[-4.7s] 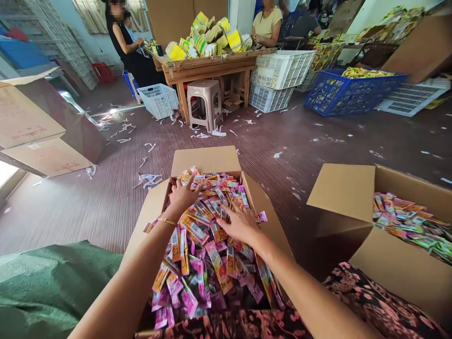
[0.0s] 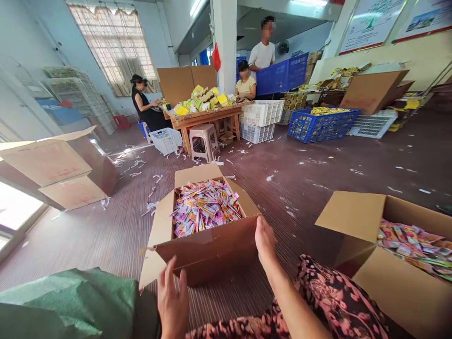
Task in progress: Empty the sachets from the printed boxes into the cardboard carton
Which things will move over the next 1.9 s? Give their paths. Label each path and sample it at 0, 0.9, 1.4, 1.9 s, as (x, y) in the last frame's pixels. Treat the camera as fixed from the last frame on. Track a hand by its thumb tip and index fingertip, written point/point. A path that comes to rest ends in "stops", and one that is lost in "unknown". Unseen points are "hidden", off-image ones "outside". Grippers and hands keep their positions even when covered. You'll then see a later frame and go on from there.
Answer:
brown cardboard carton: (205, 226) (207, 212) (200, 217) (189, 221)
pile of pink and orange sachets: (205, 207) (209, 216) (202, 216) (201, 220)
left hand: (185, 272)/(179, 263) (179, 238)/(183, 241) (176, 251)/(182, 249) (174, 258)/(180, 255)
right hand: (263, 217)/(256, 219) (218, 211)/(218, 201) (202, 206)/(197, 199) (176, 212)/(177, 209)

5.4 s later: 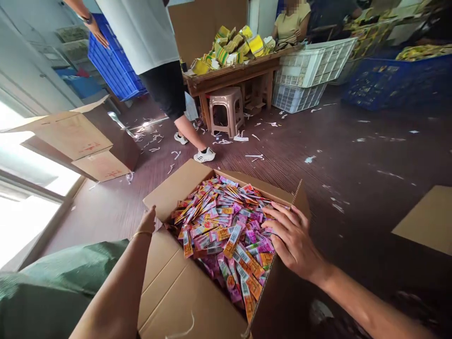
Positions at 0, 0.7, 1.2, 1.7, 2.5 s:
brown cardboard carton: (219, 250) (221, 264) (220, 270) (218, 271) (243, 224)
pile of pink and orange sachets: (225, 234) (227, 223) (224, 226) (227, 223) (242, 202)
right hand: (274, 232)/(263, 229) (213, 231)/(209, 218) (217, 237)/(217, 229) (207, 235)/(204, 222) (339, 186)/(310, 185)

